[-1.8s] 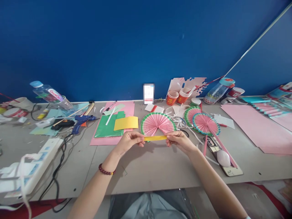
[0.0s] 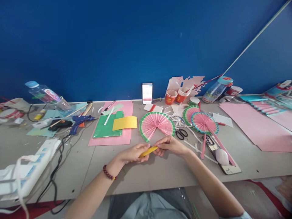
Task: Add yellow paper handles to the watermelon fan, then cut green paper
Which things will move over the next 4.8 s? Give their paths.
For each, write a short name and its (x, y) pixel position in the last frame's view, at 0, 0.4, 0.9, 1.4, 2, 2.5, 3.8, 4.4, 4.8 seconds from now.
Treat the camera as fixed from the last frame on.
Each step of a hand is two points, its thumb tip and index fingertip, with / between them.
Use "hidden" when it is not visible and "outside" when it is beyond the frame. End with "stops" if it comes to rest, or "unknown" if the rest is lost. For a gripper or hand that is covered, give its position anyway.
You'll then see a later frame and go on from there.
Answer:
folded yellow paper strip: (146, 153) (144, 155) (149, 150) (149, 148) (149, 155) (150, 147) (147, 145) (149, 145) (150, 146)
left hand: (151, 145)/(155, 156) (153, 148)/(153, 155) (154, 149)/(152, 155) (153, 145)/(153, 151) (156, 145)/(155, 150) (154, 145)/(157, 148) (153, 143)/(152, 148) (154, 146)/(150, 150) (154, 146)/(154, 151)
right hand: (158, 146)/(153, 146) (157, 145)/(153, 147) (156, 146)/(154, 141) (155, 140)/(154, 143) (156, 138)/(155, 144) (158, 136)/(156, 141) (157, 137)/(157, 140) (153, 143)/(154, 145) (152, 144)/(153, 147)

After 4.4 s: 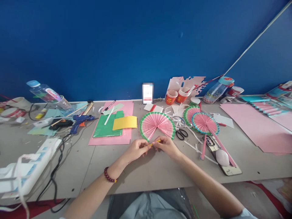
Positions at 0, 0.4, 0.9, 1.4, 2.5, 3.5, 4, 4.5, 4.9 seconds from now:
folded yellow paper strip: (149, 145) (150, 146) (150, 144) (151, 145) (154, 141) (155, 140) (156, 140) (159, 139) (160, 137)
left hand: (153, 146)/(150, 150) (154, 146)/(154, 151) (152, 144)/(152, 148) (152, 143)/(152, 150) (153, 143)/(153, 149) (152, 142)/(153, 146) (152, 142)/(153, 146) (151, 141)/(154, 144) (151, 140)/(156, 140)
right hand: (153, 143)/(154, 145) (152, 144)/(153, 147) (157, 137)/(155, 145) (154, 140)/(154, 145) (153, 141)/(153, 145) (155, 139)/(154, 143) (153, 142)/(151, 143) (156, 138)/(155, 140) (158, 135)/(157, 140)

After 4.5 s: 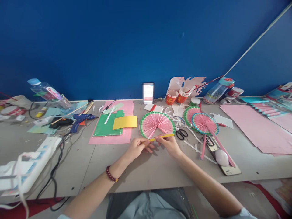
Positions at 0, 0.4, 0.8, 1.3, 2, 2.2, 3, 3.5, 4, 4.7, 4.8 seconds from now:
folded yellow paper strip: (159, 138) (160, 136) (157, 140) (155, 148) (152, 150) (152, 152) (153, 155) stops
roll of white tape: (178, 121) (178, 121) (178, 121) (178, 121) (178, 121) (178, 122) (182, 116) (155, 129) (155, 129) (160, 132) (161, 134)
left hand: (151, 140)/(154, 144) (151, 139)/(156, 140) (153, 144)/(156, 151) (157, 149)/(160, 154) (156, 148)/(153, 139) (156, 152)/(153, 135) (157, 154)/(159, 149) (148, 142)/(151, 132) (150, 144)/(154, 137) (147, 143)/(149, 141) (147, 142)/(149, 141)
right hand: (156, 137)/(155, 139) (158, 135)/(157, 140) (155, 139)/(156, 144) (158, 136)/(155, 141) (183, 128)/(179, 127) (183, 126)/(179, 126) (185, 121)/(184, 122) (161, 136)/(159, 135) (158, 136)/(157, 135) (156, 141)/(156, 140) (155, 142)/(156, 141)

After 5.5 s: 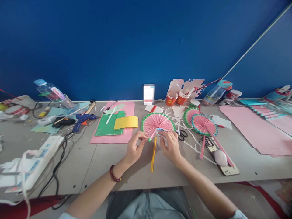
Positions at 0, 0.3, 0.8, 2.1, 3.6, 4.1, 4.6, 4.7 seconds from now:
roll of white tape: (163, 132) (165, 130) (163, 130) (160, 132) (176, 111) stops
left hand: (146, 139)/(147, 139) (148, 142)/(149, 142) (145, 140)/(145, 140) (150, 142)/(152, 143) (148, 138)/(149, 134) (152, 141)/(150, 134) (154, 143)/(152, 137) (154, 144)/(153, 138)
right hand: (163, 138)/(158, 134) (164, 136)/(161, 134) (163, 138)/(161, 134) (158, 143)/(152, 139) (176, 114)/(174, 112) (171, 116)/(168, 115) (152, 137)/(153, 138) (153, 137)/(154, 139)

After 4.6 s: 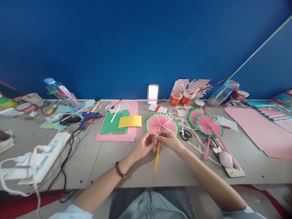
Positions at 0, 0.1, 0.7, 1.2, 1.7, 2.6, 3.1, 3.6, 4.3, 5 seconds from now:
folded yellow paper strip: (157, 155) (157, 155) (157, 153) (158, 148) (159, 146) (157, 140) stops
torn piece of white tape: (155, 141) (155, 141) (168, 130) (172, 134) (162, 144) (161, 144) (156, 140) (155, 139) (155, 139) hidden
left hand: (158, 142)/(156, 136) (158, 143)/(157, 137) (163, 153)/(159, 147) (157, 148)/(161, 143) (160, 144)/(157, 136) (153, 135)/(156, 138) (154, 137)/(157, 138) (156, 138)/(158, 140) stops
right hand: (157, 136)/(157, 137) (157, 136)/(157, 138) (170, 129)/(170, 131) (173, 127)/(173, 130) (165, 142)/(162, 140) (159, 141)/(160, 142) (155, 140)/(155, 141) (156, 139)/(158, 133) stops

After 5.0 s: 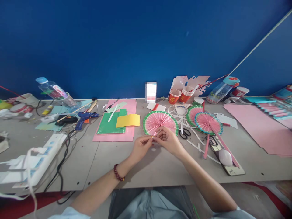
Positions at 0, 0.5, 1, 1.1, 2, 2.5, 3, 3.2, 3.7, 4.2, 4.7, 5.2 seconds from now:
folded yellow paper strip: (154, 139) (155, 139) (158, 139) (156, 139) (155, 139) (155, 138) (155, 139) (155, 138) (155, 138) (155, 138) (156, 143) (155, 144)
left hand: (154, 138)/(158, 140) (154, 139)/(157, 140) (152, 135)/(155, 139) (152, 135)/(155, 139) (151, 135)/(155, 138) (151, 135)/(153, 138) (149, 133)/(150, 137) (149, 133)/(150, 137) (149, 133)/(150, 137) (150, 134)/(151, 136) (151, 135)/(148, 132) (148, 132)/(147, 134)
right hand: (154, 138)/(156, 133) (155, 139)/(156, 133) (155, 138)/(156, 135) (155, 138)/(157, 135) (155, 137)/(157, 136) (154, 137)/(155, 136) (156, 137)/(155, 136) (156, 137)/(155, 136) (156, 137)/(155, 137) (155, 137)/(153, 138) (153, 140)/(153, 141) (152, 141)/(153, 145)

